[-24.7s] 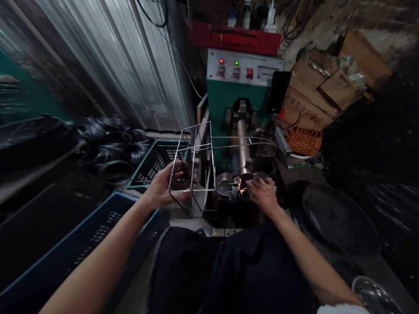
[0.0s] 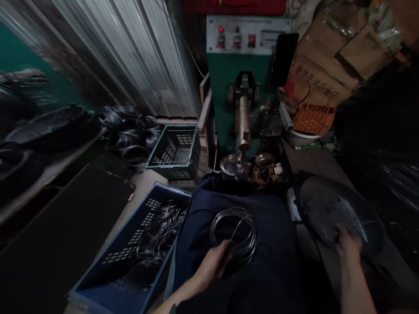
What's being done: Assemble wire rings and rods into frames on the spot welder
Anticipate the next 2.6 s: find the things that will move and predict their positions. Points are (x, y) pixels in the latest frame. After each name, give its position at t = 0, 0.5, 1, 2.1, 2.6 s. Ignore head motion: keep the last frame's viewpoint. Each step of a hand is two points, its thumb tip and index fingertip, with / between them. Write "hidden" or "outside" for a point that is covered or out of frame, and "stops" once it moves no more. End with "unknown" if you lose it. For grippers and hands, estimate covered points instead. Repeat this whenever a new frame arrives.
single wire ring: hidden (243, 197) (242, 207) (250, 194) (251, 188)
straight wire rods: hidden (251, 228) (235, 233) (243, 212) (244, 206)
right hand: (336, 222)/(339, 221) (252, 229)/(249, 206) (238, 241)/(231, 219) (244, 219)/(237, 203) (246, 214)/(238, 197)

